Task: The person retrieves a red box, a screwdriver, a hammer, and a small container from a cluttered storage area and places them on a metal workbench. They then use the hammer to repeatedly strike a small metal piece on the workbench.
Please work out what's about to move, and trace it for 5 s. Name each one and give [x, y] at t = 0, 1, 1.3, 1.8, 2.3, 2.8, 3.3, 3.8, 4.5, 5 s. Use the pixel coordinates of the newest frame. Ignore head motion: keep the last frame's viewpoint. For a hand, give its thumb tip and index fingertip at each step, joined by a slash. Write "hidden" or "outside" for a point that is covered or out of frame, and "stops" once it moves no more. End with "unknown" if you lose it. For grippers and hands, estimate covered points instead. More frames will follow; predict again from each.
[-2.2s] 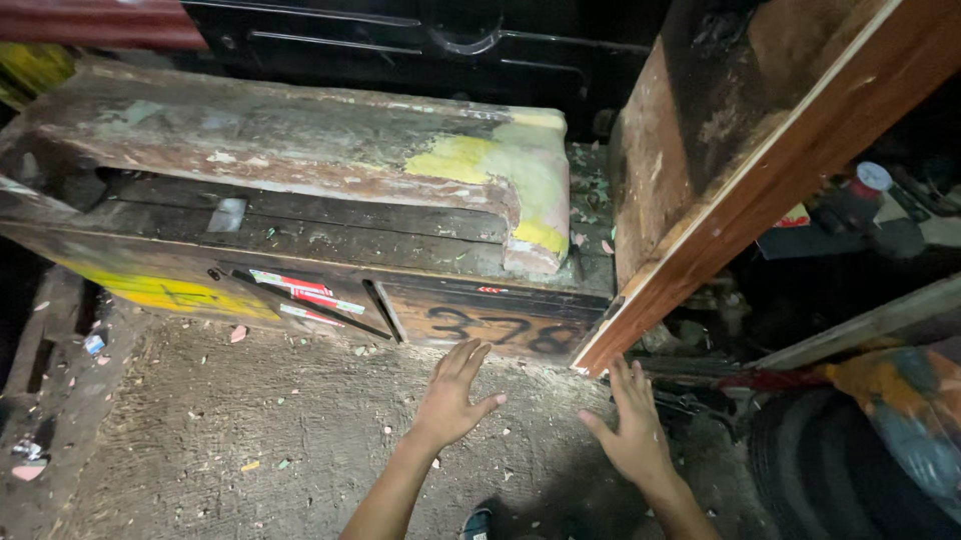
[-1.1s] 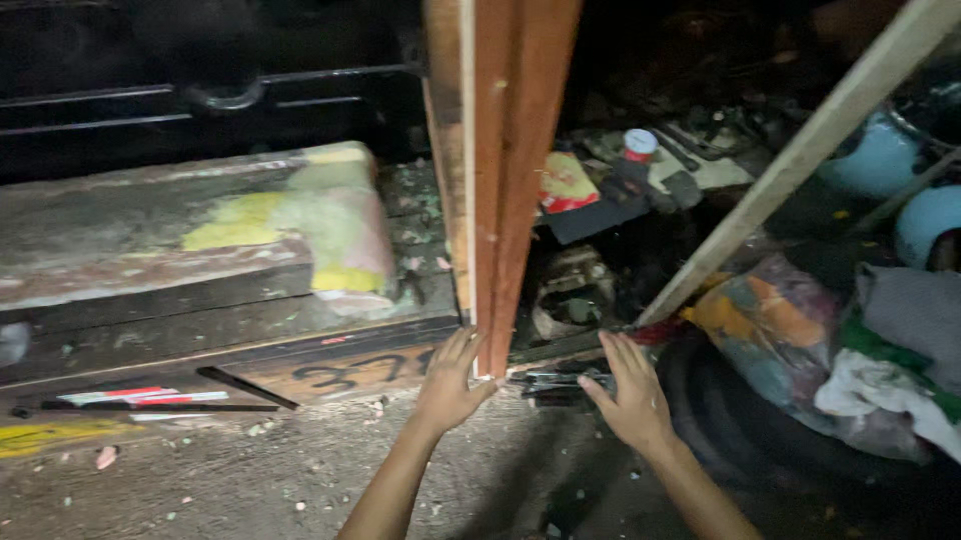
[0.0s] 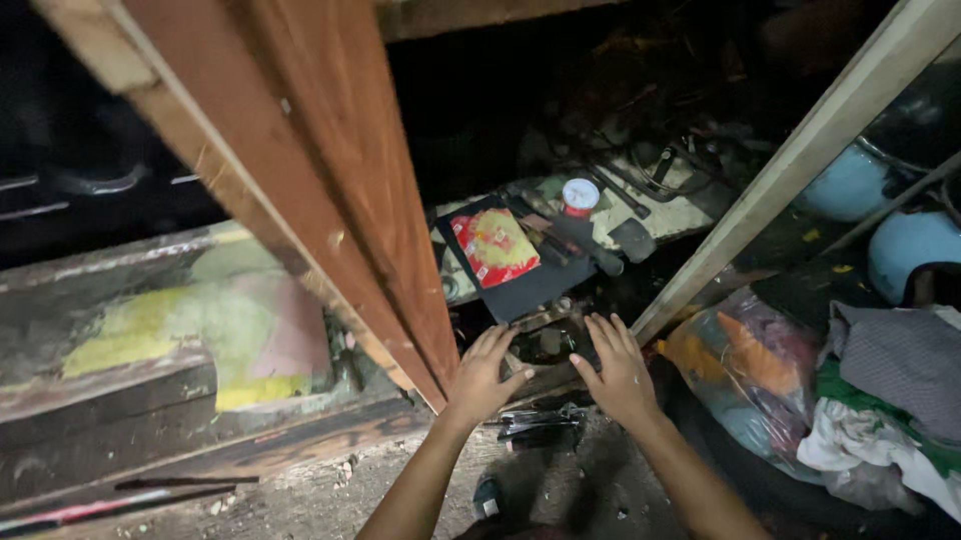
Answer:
red card smeared with yellow putty: [495, 246] [495, 246] [495, 246] [503, 215] [503, 219] [499, 228] [498, 234] [496, 244] [532, 290] [545, 351]
small pink square spreader: [536, 224] [536, 224] [536, 224] [536, 224] [536, 224] [533, 218] [543, 226] [546, 234] [585, 286] [604, 336]
left hand: [531, 373]/[514, 327] [498, 279]/[472, 263] [487, 269]/[466, 258] [483, 259]/[468, 246] [471, 256]/[470, 248] [479, 265]/[471, 255] [478, 270]/[472, 256] [472, 287]/[466, 269] [504, 318]/[505, 307] [506, 379]/[503, 365]
right hand: [574, 356]/[591, 317] [576, 257]/[575, 240] [560, 249]/[561, 231] [548, 246]/[548, 213] [543, 247]/[545, 215] [531, 236]/[543, 225] [546, 241]/[552, 227] [550, 252]/[554, 236] [585, 307]/[594, 289] [609, 360]/[614, 340]

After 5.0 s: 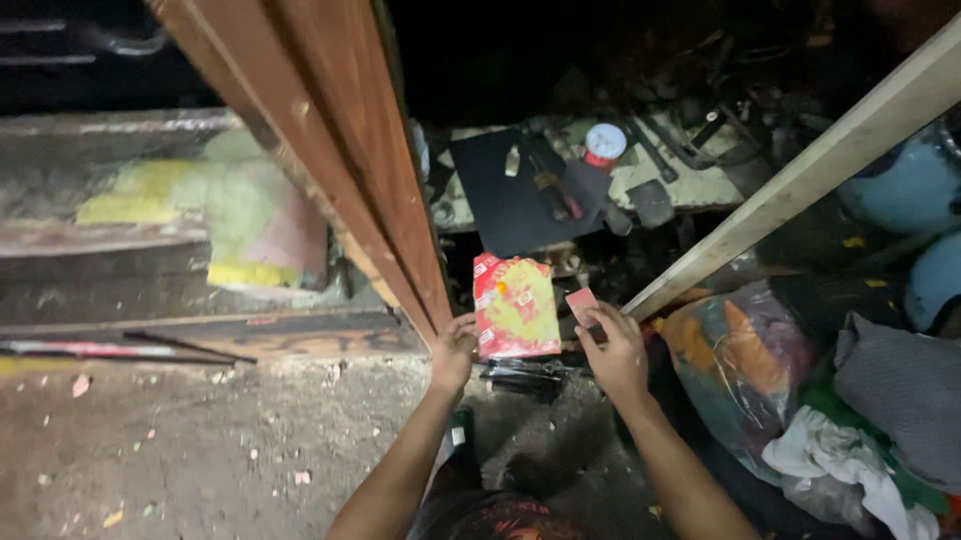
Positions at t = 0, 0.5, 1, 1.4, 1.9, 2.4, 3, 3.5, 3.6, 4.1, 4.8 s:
red card smeared with yellow putty: [517, 306] [418, 372] [294, 385] [156, 408] [48, 415] outside [6, 332] [29, 304] [42, 303] [50, 307] [24, 304]
small pink square spreader: [583, 306] [496, 344] [357, 352] [229, 360] [120, 349] [49, 311] [57, 301] [76, 292] [85, 290] [98, 295] [85, 295]
left hand: [479, 326]/[479, 312] [387, 413]/[386, 394] [268, 431]/[265, 415] [132, 459]/[131, 441] [31, 463]/[24, 445] outside outside outside [9, 317]/[8, 304] [17, 325]/[15, 308] [10, 327]/outside
right hand: [580, 329]/[590, 311] [504, 368]/[504, 351] [369, 371]/[361, 358] [242, 381]/[233, 365] [131, 365]/[121, 350] [58, 322]/[51, 309] [54, 312]/[52, 300] [69, 304]/[71, 290] [75, 303]/[77, 289] [89, 307]/[88, 294] [72, 314]/[76, 291]

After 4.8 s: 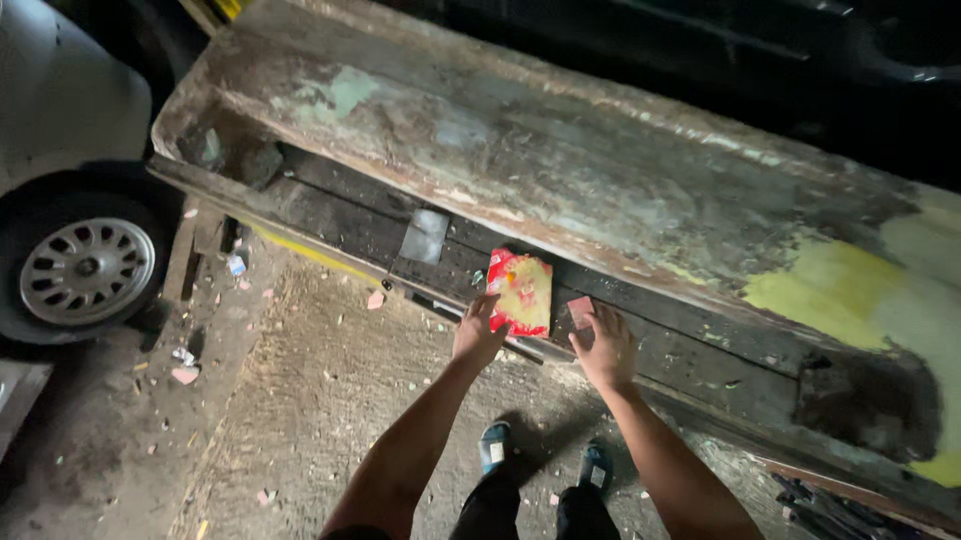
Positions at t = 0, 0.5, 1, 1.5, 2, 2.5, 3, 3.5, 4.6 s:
long weathered vehicle panel with yellow patches: [541, 158] [541, 158] [561, 162] [574, 155] outside stops
left hand: [510, 322]/[500, 288] [499, 232]/[438, 194] [502, 187]/[415, 164] [509, 193]/[427, 173] [510, 210]/[426, 178] [596, 276]/[588, 249] [747, 420]/[749, 375] outside outside
right hand: [569, 332]/[585, 309] [673, 315]/[757, 289] [711, 298]/[772, 279] [723, 286]/[779, 273] [732, 306]/[811, 285] [804, 367]/[797, 349] [892, 501]/[894, 487] outside outside

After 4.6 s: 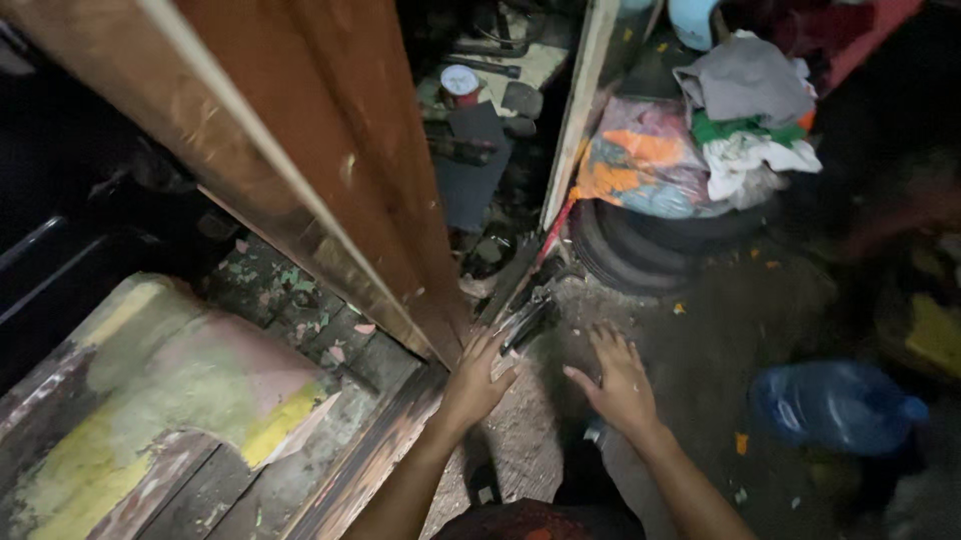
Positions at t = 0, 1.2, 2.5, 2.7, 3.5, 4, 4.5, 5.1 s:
yellow and black screwdriver: hidden [457, 147] [430, 161] [425, 168] [420, 197] [420, 197] [424, 199] [455, 242]
long red-handled screwdriver: hidden [457, 134] [445, 147] [443, 142] [463, 144] [459, 142] [465, 140] [485, 167]
small dark gray sandpaper square: [476, 127] [476, 127] [476, 127] [476, 127] [470, 138] [469, 134] [470, 127] [484, 155]
left hand: [515, 373]/[504, 330] [497, 219]/[470, 202] [451, 173]/[445, 191] [446, 179]/[434, 192] [443, 213]/[417, 221] [442, 214]/[415, 220] [445, 215]/[420, 223] [480, 259]/[452, 262]
right hand: [568, 371]/[590, 326] [535, 193]/[529, 161] [464, 169]/[454, 158] [456, 162]/[454, 157] [479, 158]/[477, 153] [476, 161]/[471, 149] [487, 155]/[484, 121] [503, 173]/[495, 172]

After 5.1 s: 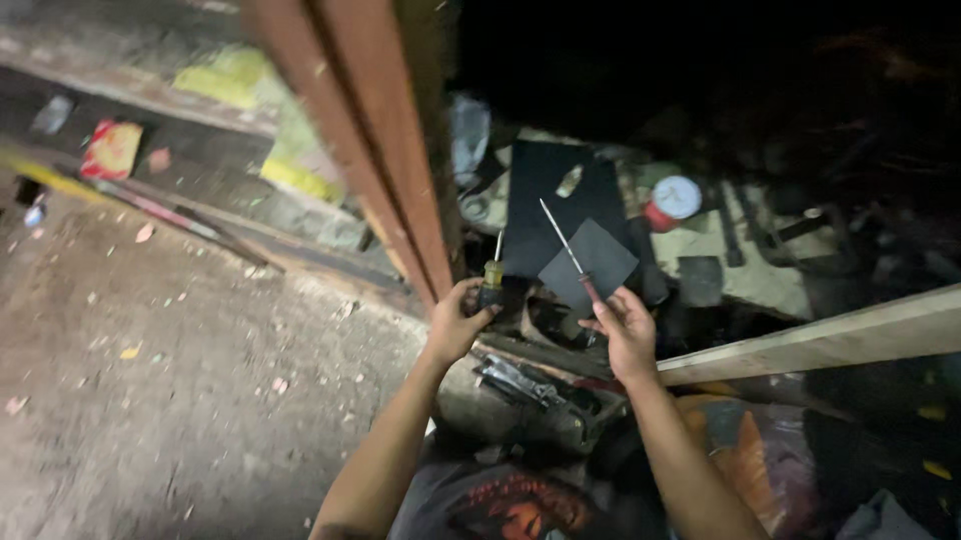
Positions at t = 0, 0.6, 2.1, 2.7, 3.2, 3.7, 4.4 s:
yellow and black screwdriver: [493, 274] [369, 332] [87, 272] [39, 246] outside [103, 174] [169, 164]
long red-handled screwdriver: [583, 276] [455, 331] [174, 229] [122, 213] [72, 187] [152, 169] [177, 163]
small dark gray sandpaper square: [589, 267] [453, 318] [170, 224] [119, 217] [71, 190] [150, 172] [175, 166]
left hand: [496, 309]/[484, 282] [378, 362]/[367, 334] [117, 292]/[105, 284] [63, 265]/[57, 259] [16, 230]/[14, 220] [114, 191]/[115, 180] [172, 175]/[181, 160]
right hand: [599, 301]/[599, 292] [468, 342]/[474, 329] [195, 245]/[195, 214] [133, 225]/[147, 202] [82, 201]/[93, 187] [150, 176]/[167, 173] [174, 164]/[194, 161]

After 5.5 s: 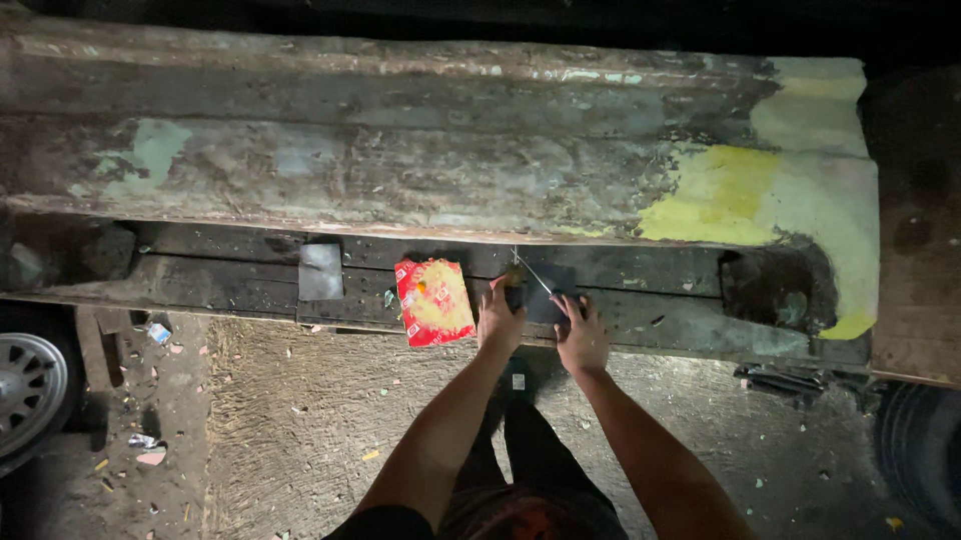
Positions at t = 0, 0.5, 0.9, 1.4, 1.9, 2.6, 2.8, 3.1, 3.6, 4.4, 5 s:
left hand: [526, 310]/[506, 273] [524, 309]/[505, 270] [527, 330]/[508, 280] [658, 405]/[673, 350] [899, 513]/[940, 459] outside outside outside outside outside outside
right hand: [555, 324]/[566, 290] [554, 330]/[572, 294] [588, 354]/[617, 323] [751, 461]/[805, 436] outside outside outside outside outside outside outside

